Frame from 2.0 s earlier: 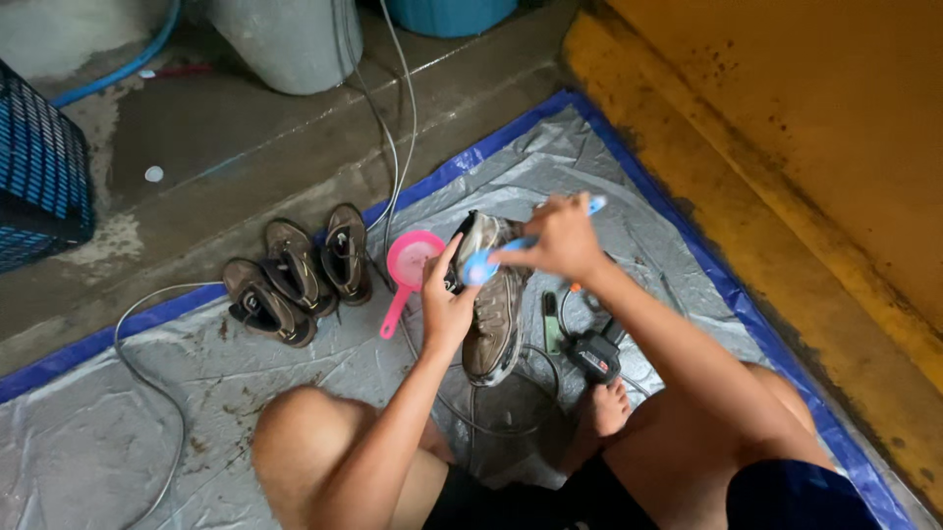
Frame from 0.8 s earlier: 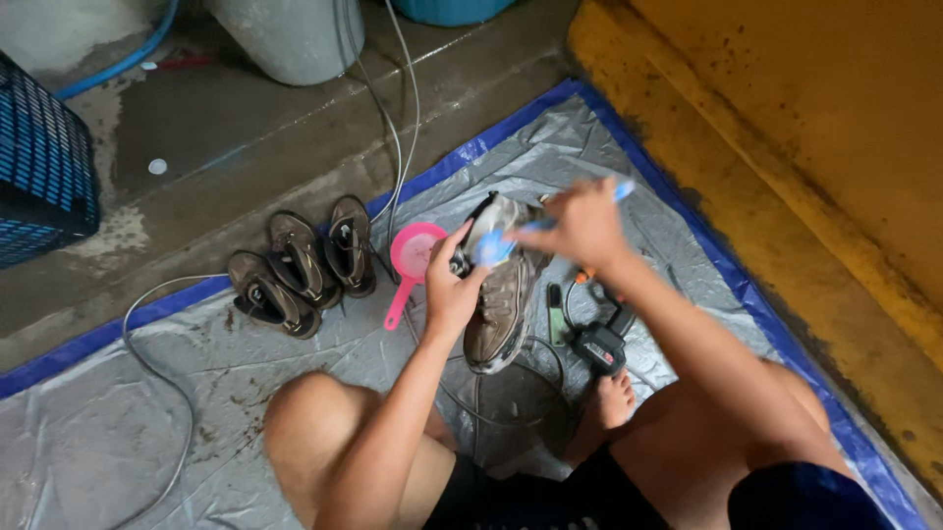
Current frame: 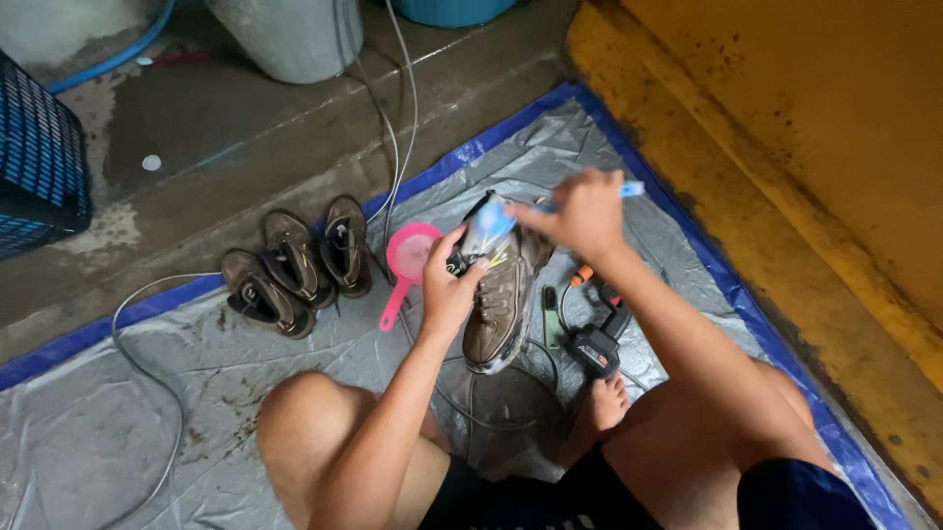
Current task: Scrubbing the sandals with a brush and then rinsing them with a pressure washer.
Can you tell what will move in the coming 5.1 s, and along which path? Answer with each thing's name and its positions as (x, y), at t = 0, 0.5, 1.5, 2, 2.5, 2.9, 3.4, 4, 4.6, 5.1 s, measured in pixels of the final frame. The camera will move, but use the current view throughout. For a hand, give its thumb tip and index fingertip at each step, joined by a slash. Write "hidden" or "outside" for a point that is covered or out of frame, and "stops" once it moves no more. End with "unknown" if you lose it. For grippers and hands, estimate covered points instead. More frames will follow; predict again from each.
brown hiking shoe: (501, 287) (495, 277) (496, 265) (500, 268) (494, 269) (486, 274) (485, 278) (485, 267) (484, 259) (480, 252)
blue scrub brush: (557, 205) (590, 191) (587, 182) (603, 182) (576, 198) (582, 199) (574, 204) (576, 204) (573, 205) (556, 238)
left hand: (485, 263)/(466, 222) (471, 253)/(448, 212) (459, 234)/(443, 217) (464, 232)/(450, 212) (462, 234)/(447, 212) (459, 237)/(448, 215) (452, 243)/(441, 223) (455, 236)/(443, 215) (447, 229)/(431, 209) (438, 226)/(421, 210)
right hand: (508, 214)/(555, 214) (535, 202)/(587, 197) (532, 191)/(583, 188) (554, 181)/(602, 186) (529, 216)/(573, 207) (530, 224)/(573, 211) (521, 227)/(563, 214) (522, 226)/(568, 215) (516, 231)/(560, 221) (509, 263)/(553, 249)

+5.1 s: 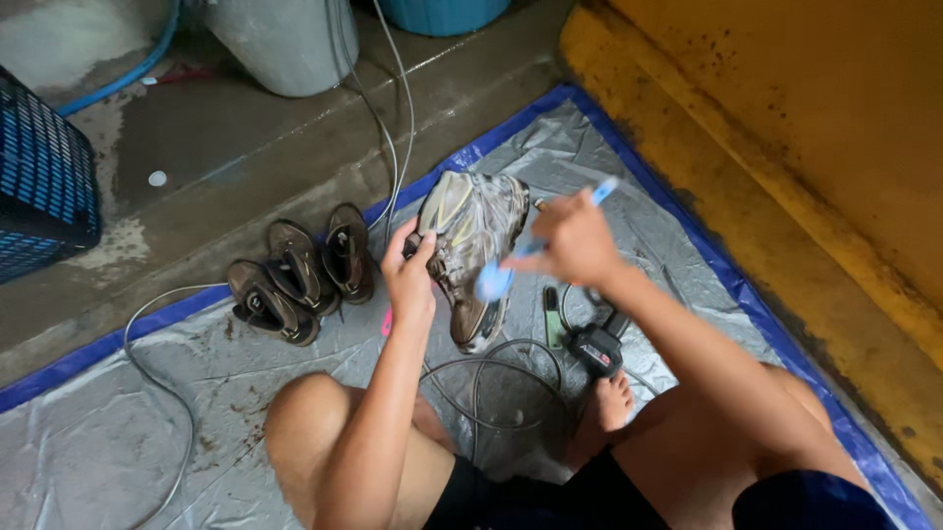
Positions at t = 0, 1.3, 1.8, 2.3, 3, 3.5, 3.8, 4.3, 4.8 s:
brown hiking shoe: (474, 253) (477, 267) (470, 252) (469, 259) (474, 257) (490, 294) (503, 295) (468, 237) (471, 273)
blue scrub brush: (547, 237) (549, 211) (532, 258) (541, 246) (523, 268) (519, 209) (519, 237) (546, 212) (557, 210)
left hand: (432, 229)/(415, 215) (438, 232)/(419, 217) (434, 229)/(415, 215) (431, 233)/(412, 218) (437, 232)/(419, 216) (491, 267)/(478, 239) (498, 269)/(471, 238) (465, 231)/(381, 220) (478, 268)/(431, 224)
right hand: (501, 263)/(545, 248) (500, 235)/(546, 219) (488, 285)/(535, 264) (494, 276)/(537, 259) (479, 304)/(522, 275) (508, 262)/(514, 205) (519, 277)/(534, 268) (500, 239)/(516, 241) (517, 219)/(549, 222)

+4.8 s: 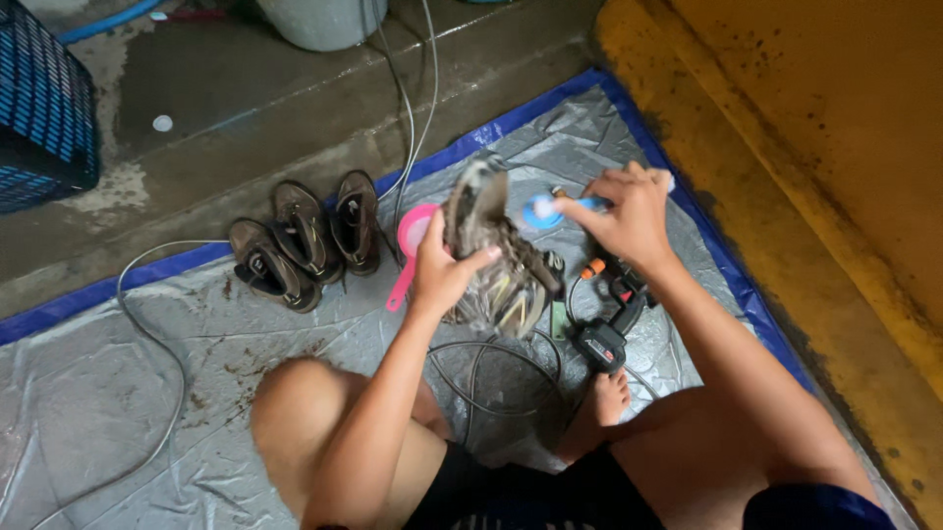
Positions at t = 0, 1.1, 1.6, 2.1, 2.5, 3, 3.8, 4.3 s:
brown hiking shoe: (495, 256) (468, 314) (452, 328) (448, 314) (464, 294) (509, 283) (556, 254) (555, 248)
blue scrub brush: (595, 200) (526, 242) (472, 244) (471, 239) (498, 199) (579, 221) (650, 202) (639, 214)
left hand: (504, 252)/(457, 201) (468, 291)/(428, 255) (450, 305)/(411, 265) (445, 291)/(410, 255) (466, 269)/(427, 217) (505, 270)/(481, 200) (562, 240)/(538, 177) (559, 235)/(540, 183)
right hand: (553, 205)/(584, 212) (483, 258)/(528, 248) (461, 247)/(469, 252) (459, 243)/(463, 239) (507, 201)/(500, 202) (529, 254)/(563, 234) (593, 216)/(638, 214) (593, 238)/(633, 226)

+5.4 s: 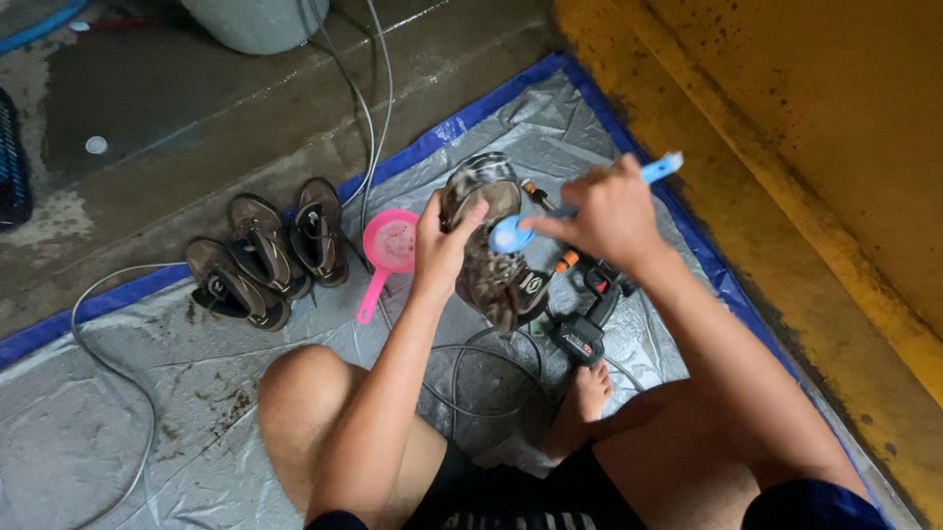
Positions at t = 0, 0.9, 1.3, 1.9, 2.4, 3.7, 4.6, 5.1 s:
brown hiking shoe: (491, 247) (493, 249) (492, 256) (483, 252) (474, 254) (477, 257) (482, 267) (472, 261)
blue scrub brush: (584, 202) (587, 190) (564, 209) (554, 209) (555, 220) (565, 196) (549, 182) (576, 165)
left hand: (491, 200)/(472, 194) (489, 203)/(471, 194) (482, 210)/(468, 204) (470, 204)/(455, 196) (468, 203)/(449, 185) (460, 202)/(449, 198) (478, 219)/(462, 208) (456, 207)/(443, 194)
right hand: (522, 231)/(573, 221) (528, 216)/(575, 201) (510, 233)/(554, 220) (502, 229)/(549, 222) (505, 248)/(547, 229) (504, 216)/(556, 207) (489, 188)/(541, 189) (521, 175)/(572, 178)

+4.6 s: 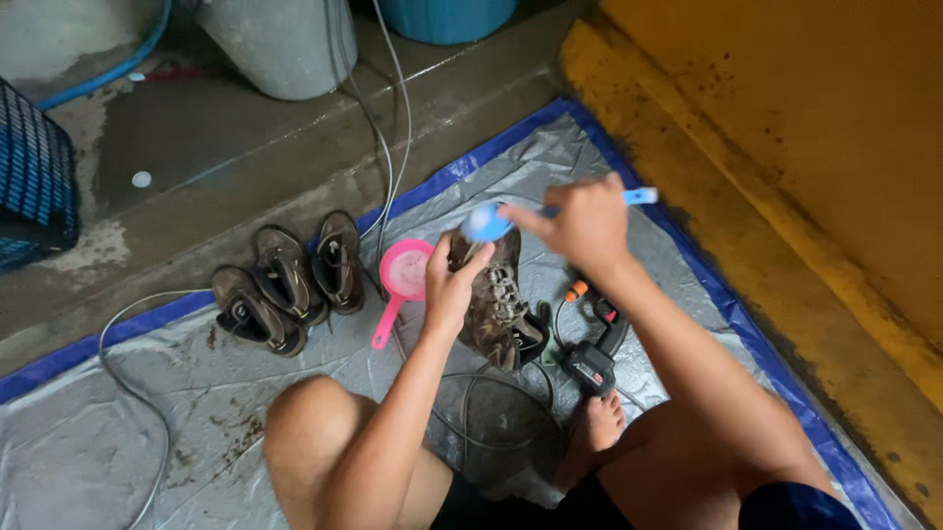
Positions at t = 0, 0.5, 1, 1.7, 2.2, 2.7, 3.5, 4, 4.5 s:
brown hiking shoe: (494, 290) (484, 285) (478, 292) (465, 297) (456, 307) (455, 319) (442, 303) (467, 289) (483, 295)
blue scrub brush: (557, 211) (582, 195) (565, 214) (550, 238) (551, 225) (547, 226) (529, 268) (546, 252) (526, 234)
left hand: (491, 245)/(476, 235) (470, 233)/(458, 222) (467, 230)/(461, 220) (448, 231)/(462, 229) (450, 233)/(468, 239) (446, 249)/(464, 249) (417, 231)/(428, 240) (459, 241)/(441, 241) (490, 258)/(471, 245)
right hand: (502, 216)/(549, 217) (531, 204)/(579, 207) (507, 241)/(559, 227) (505, 272)/(545, 244) (504, 247)/(544, 231) (507, 241)/(546, 234) (492, 288)/(529, 274) (509, 267)/(547, 256) (496, 256)/(507, 230)

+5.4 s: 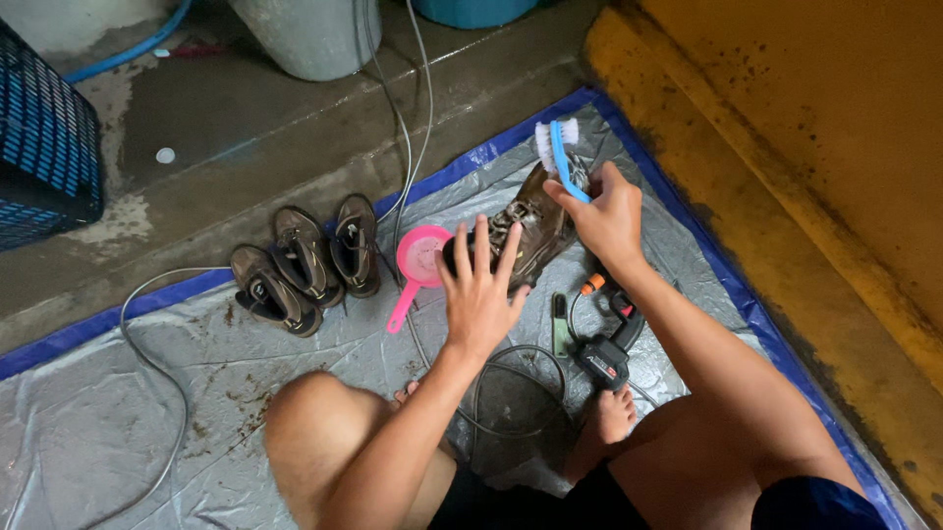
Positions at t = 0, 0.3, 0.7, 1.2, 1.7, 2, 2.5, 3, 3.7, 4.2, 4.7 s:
brown hiking shoe: (525, 233) (525, 237) (510, 236) (484, 249) (506, 250) (518, 245) (530, 247) (521, 247) (506, 249) (504, 247) (515, 260)
blue scrub brush: (570, 183) (580, 180) (569, 184) (602, 206) (571, 207) (586, 192) (594, 191) (590, 186) (624, 188) (587, 209) (602, 194)
left hand: (524, 291)/(520, 227) (534, 296)/(517, 216) (510, 288)/(499, 216) (491, 301)/(473, 227) (518, 312)/(488, 228) (524, 300)/(446, 211) (540, 309)/(480, 220) (512, 261)/(476, 258) (483, 254)/(476, 233) (480, 253)/(475, 236) (489, 255)/(482, 236)
right hand: (549, 188)/(589, 191) (555, 188)/(587, 196) (543, 197)/(577, 200) (556, 224)/(588, 213) (525, 211)/(539, 198) (542, 199)/(556, 181) (553, 197)/(561, 181) (542, 190)/(550, 175) (564, 200)/(617, 198) (527, 236)/(579, 222) (530, 216)/(584, 204)

